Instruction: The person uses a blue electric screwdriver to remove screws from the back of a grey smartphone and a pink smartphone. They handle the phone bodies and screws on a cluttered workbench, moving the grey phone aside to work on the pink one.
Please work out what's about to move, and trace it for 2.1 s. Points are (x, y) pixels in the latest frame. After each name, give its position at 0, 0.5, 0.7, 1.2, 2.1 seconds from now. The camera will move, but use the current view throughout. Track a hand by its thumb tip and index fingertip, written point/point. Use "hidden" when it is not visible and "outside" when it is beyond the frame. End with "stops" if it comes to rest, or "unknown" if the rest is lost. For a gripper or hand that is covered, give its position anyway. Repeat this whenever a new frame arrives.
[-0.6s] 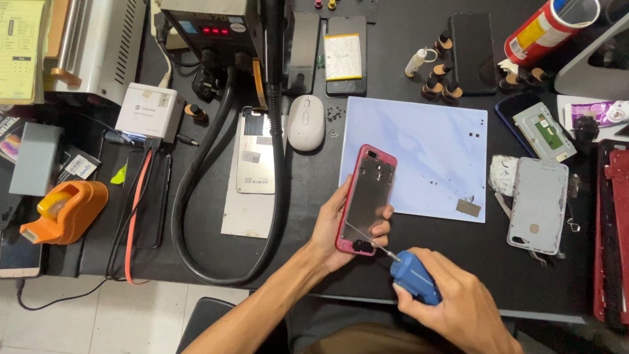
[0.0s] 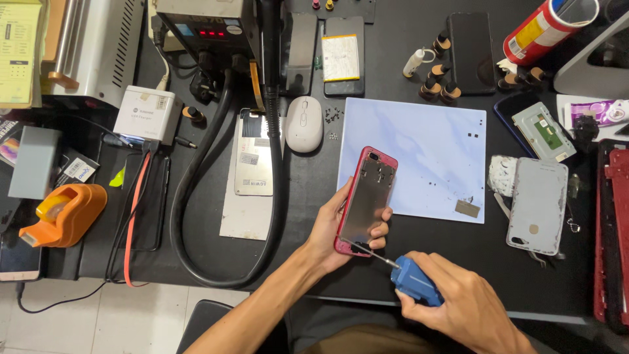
pink smartphone body: (366, 203) (363, 201) (363, 199) (347, 193) (351, 190)
blue electric screwdriver: (415, 280) (412, 284) (410, 285) (401, 290) (414, 282)
left hand: (351, 178)/(384, 196) (347, 174)/(380, 193) (345, 175)/(379, 189) (325, 171)/(362, 182) (329, 171)/(360, 178)
right hand: (401, 295)/(408, 255) (398, 302)/(404, 262) (400, 299)/(402, 259) (391, 306)/(395, 264) (399, 296)/(411, 256)

